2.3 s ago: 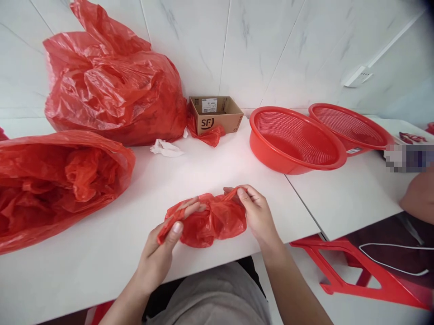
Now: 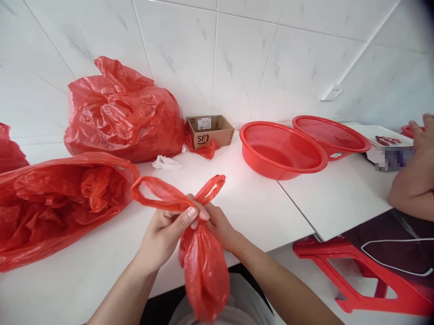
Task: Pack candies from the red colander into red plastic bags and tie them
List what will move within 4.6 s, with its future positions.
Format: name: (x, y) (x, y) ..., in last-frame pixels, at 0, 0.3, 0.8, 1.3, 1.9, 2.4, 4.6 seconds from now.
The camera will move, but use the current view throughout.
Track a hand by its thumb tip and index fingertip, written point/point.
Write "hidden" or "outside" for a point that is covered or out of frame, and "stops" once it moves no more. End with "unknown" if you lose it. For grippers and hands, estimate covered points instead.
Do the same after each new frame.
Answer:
small red plastic bag: (203, 262) (208, 233) (209, 233) (208, 208) (202, 221) (201, 230) hidden
left hand: (194, 209)/(205, 216) (194, 207)/(206, 212) (193, 194)/(198, 188) (204, 209)/(196, 205) (203, 211)/(185, 199) (195, 208)/(191, 191) unknown

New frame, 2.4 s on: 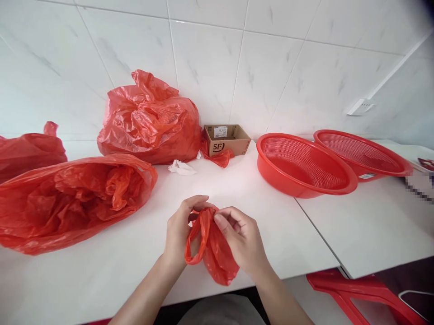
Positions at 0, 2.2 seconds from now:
right hand: (214, 218)/(211, 221) (218, 241)/(217, 241)

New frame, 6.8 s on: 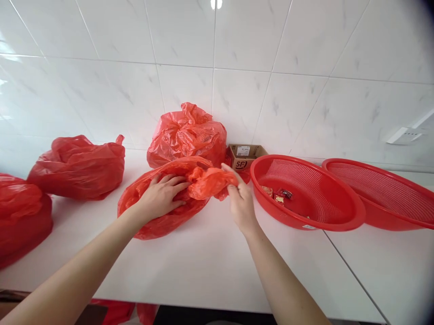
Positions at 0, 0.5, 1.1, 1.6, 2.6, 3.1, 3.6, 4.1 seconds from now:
small red plastic bag: (212, 183) (232, 222) (239, 251) (215, 250) (237, 248) (252, 260) (242, 252) (233, 245)
large open red bag of bags: (165, 199) (150, 183) (153, 192) stops
handful of wrapped candies: (267, 191) (267, 191) (267, 191) (267, 191) (267, 191) (267, 191) (268, 182) (256, 234)
left hand: (184, 201)/(188, 189) (159, 177)/(160, 177) (208, 230)/(205, 240) unknown
right hand: (228, 181)/(222, 166) (274, 194)/(275, 189) (276, 232)/(274, 221) (231, 255)/(226, 231) (289, 272)/(271, 267) (295, 197)/(292, 189) (272, 184)/(271, 175) (255, 254)/(246, 230)

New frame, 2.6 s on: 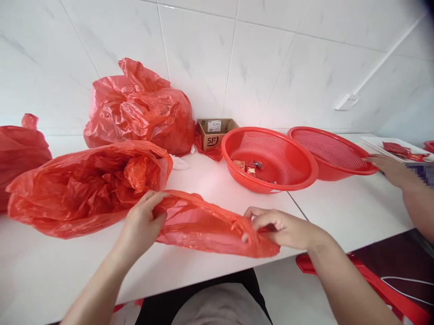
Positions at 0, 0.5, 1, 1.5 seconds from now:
small red plastic bag: (210, 227) (226, 235) (215, 230) (206, 225)
handful of wrapped candies: (239, 165) (239, 165) (239, 157) (228, 210)
left hand: (164, 212)/(175, 203) (182, 210)/(185, 199) unknown
right hand: (259, 237)/(242, 237) (263, 167)/(260, 160) (243, 158)/(241, 149) (227, 229)/(218, 209)

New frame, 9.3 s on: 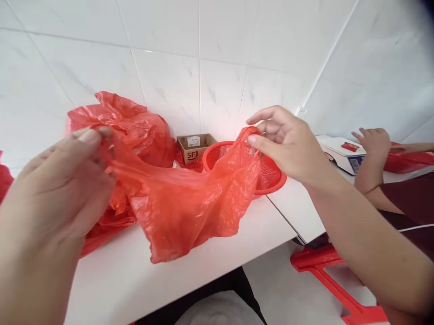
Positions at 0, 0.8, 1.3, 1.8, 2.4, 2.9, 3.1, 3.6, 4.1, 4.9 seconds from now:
small red plastic bag: (190, 206) (185, 221) (187, 212) (192, 215) (191, 211) (186, 229) (189, 225) (195, 218) (196, 226) (193, 217)
right hand: (256, 134)/(254, 121) (192, 157)/(185, 146) (199, 164)/(187, 163) (211, 170)/(214, 181) (196, 161)/(198, 168) (190, 195)/(206, 164) (182, 220)/(181, 207) (199, 218)/(198, 218) (200, 218)/(194, 206) (211, 193)/(211, 191)

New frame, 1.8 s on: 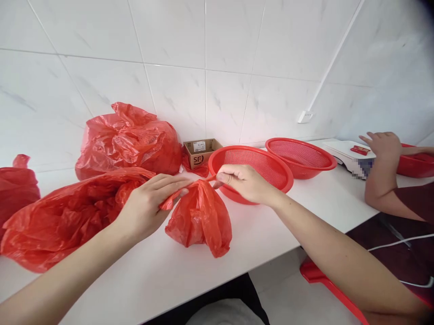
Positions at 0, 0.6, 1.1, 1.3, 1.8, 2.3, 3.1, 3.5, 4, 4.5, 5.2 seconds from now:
small red plastic bag: (200, 217) (198, 213) (194, 231) (196, 227) (201, 221) (203, 229) (201, 219) (199, 227) (194, 216) (194, 227) (187, 232)
left hand: (182, 195)/(196, 184) (184, 175)/(197, 185) (199, 179)/(197, 196) (206, 183)/(205, 200) (201, 189)/(204, 200) (205, 193)/(206, 204) (202, 206)/(198, 204) (200, 206)/(191, 197) (194, 198)/(192, 188) (200, 206)/(201, 205) (190, 197)/(190, 202)
right hand: (218, 174)/(220, 185) (203, 165)/(205, 171) (198, 197)/(213, 168) (190, 222)/(189, 210) (205, 221)/(204, 221) (207, 221)/(201, 210) (217, 196)/(217, 194) (205, 205)/(201, 200) (202, 201)/(201, 205) (203, 210)/(204, 211) (206, 216)/(202, 205)

